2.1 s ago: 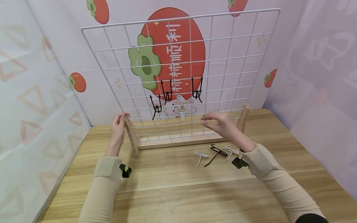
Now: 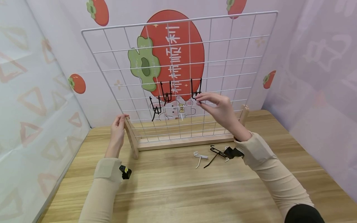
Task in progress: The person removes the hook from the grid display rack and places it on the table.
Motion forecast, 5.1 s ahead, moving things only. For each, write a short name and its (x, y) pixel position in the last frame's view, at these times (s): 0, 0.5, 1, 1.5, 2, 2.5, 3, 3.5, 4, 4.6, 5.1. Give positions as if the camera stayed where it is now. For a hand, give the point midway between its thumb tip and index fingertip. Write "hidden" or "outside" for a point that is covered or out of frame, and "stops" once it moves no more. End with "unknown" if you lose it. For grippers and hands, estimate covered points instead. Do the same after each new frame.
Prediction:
black wire hook: (196, 94) (197, 94) (197, 93) (199, 89) (200, 89) (201, 95) (202, 104) (199, 116) (197, 126) (194, 134) (192, 138)
right hand: (198, 103) (200, 97) (201, 94) (203, 90) (204, 91) (206, 98) (206, 108) (203, 123) (200, 133) (195, 141) (194, 143)

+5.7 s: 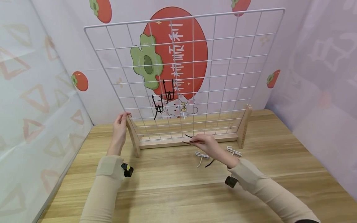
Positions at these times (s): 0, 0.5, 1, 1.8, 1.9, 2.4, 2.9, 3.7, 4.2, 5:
black wire hook: (190, 141) (189, 143) (188, 146) (187, 150) (187, 151) (187, 154) (185, 152) (186, 151) (191, 153) (191, 153)
right hand: (191, 144) (189, 146) (188, 149) (186, 153) (186, 155) (184, 159) (184, 164) (185, 163) (188, 150) (191, 134)

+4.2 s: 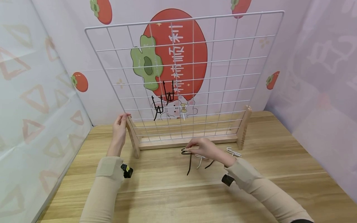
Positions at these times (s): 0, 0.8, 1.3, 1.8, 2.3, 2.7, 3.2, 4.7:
right hand: (188, 150) (191, 135) (191, 127) (188, 123) (185, 121) (183, 121) (183, 121) (185, 115)

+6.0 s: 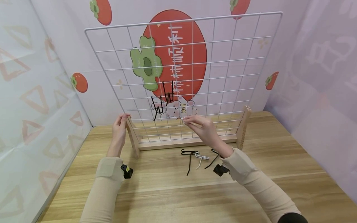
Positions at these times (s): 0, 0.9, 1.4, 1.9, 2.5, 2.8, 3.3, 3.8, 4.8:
white wire hook: (184, 119) (180, 133) (178, 137) (177, 144) (177, 148) (177, 151) (178, 155) (178, 156) (178, 158)
right hand: (185, 124) (182, 140) (181, 143) (179, 148) (178, 153) (178, 156) (178, 159) (178, 160) (179, 162)

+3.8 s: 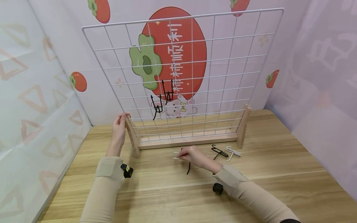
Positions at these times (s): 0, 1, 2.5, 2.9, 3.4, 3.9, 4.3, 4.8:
white wire hook: (178, 155) (178, 157) (178, 158) (177, 159) (177, 161) (180, 163) stops
right hand: (178, 159) (179, 161) (179, 168) (179, 169) (177, 168) (176, 163) (177, 153) (177, 141)

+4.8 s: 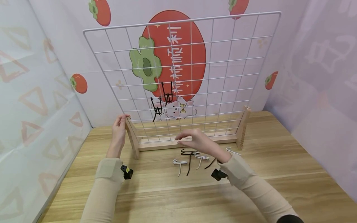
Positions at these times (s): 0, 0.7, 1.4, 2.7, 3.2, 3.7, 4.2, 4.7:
right hand: (177, 142) (176, 126) (171, 105) (164, 104) (164, 101) (164, 98) (165, 98) (165, 105)

